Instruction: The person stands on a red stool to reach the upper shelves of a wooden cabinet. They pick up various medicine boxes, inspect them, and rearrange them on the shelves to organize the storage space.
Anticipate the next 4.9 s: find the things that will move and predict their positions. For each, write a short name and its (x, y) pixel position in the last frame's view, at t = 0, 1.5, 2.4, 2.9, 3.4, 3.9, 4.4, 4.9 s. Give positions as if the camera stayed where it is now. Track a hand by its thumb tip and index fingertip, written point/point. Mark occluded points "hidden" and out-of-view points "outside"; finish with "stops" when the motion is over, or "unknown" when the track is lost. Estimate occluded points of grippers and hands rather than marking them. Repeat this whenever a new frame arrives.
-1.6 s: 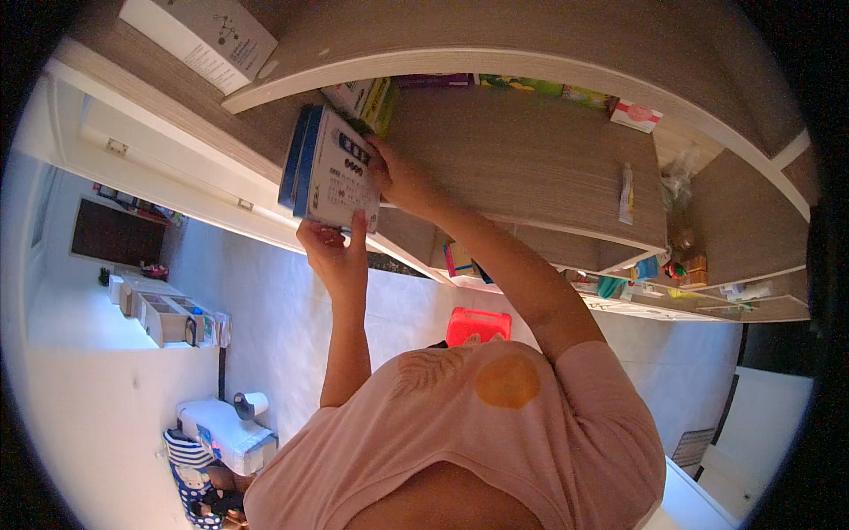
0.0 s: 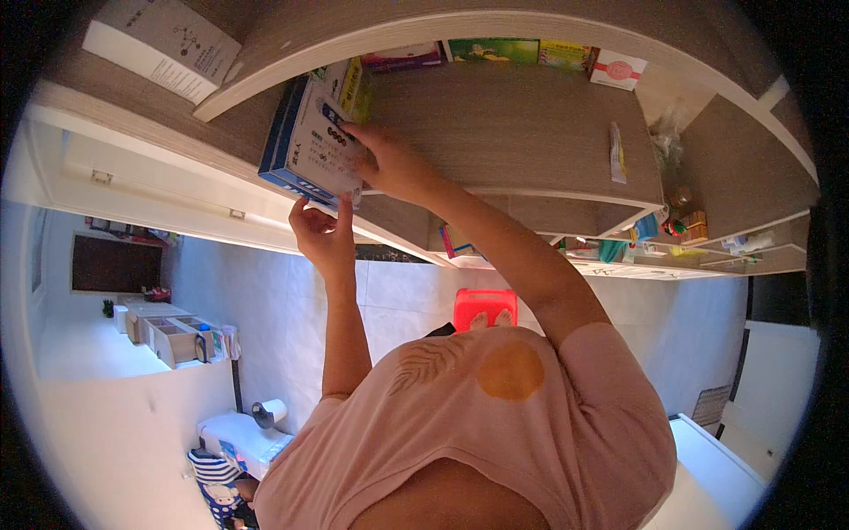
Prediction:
left hand: (346, 198)/(309, 197) (345, 181)/(304, 187) (339, 176)/(306, 188) (334, 176)/(298, 188) (296, 210)/(302, 211) (393, 220)/(398, 212) (425, 210)/(434, 191) (436, 193)/(447, 160)
right hand: (356, 165)/(344, 129) (357, 163)/(341, 121) (357, 177)/(345, 134) (377, 184)/(357, 153) (402, 176)/(386, 153) (437, 187)/(421, 171) (503, 187)/(494, 172) (505, 190)/(503, 176)

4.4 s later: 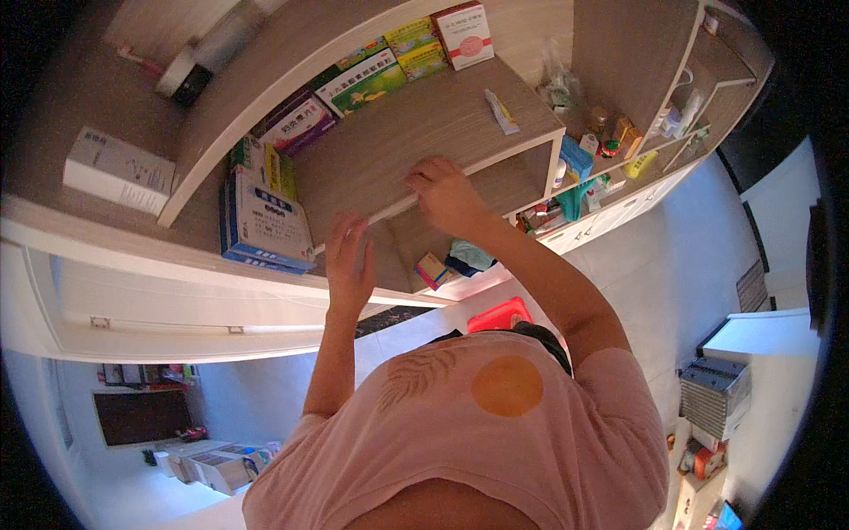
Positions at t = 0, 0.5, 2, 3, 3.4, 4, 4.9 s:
red and white medicine box: (464, 36) (464, 36) (464, 36) (479, 34) (486, 31) (466, 36) (466, 46)
left hand: (367, 244)/(365, 224) (376, 229)/(369, 196) (389, 219)/(377, 194) (383, 219)/(376, 198) (381, 220)/(374, 198) (383, 220)/(377, 197) (366, 223)/(364, 198)
right hand: (423, 194)/(409, 186) (427, 196)/(418, 185) (378, 26)/(382, 12) (487, 5)/outside (490, 22)/outside (460, 21)/(451, 6) (451, 183)/(434, 162)

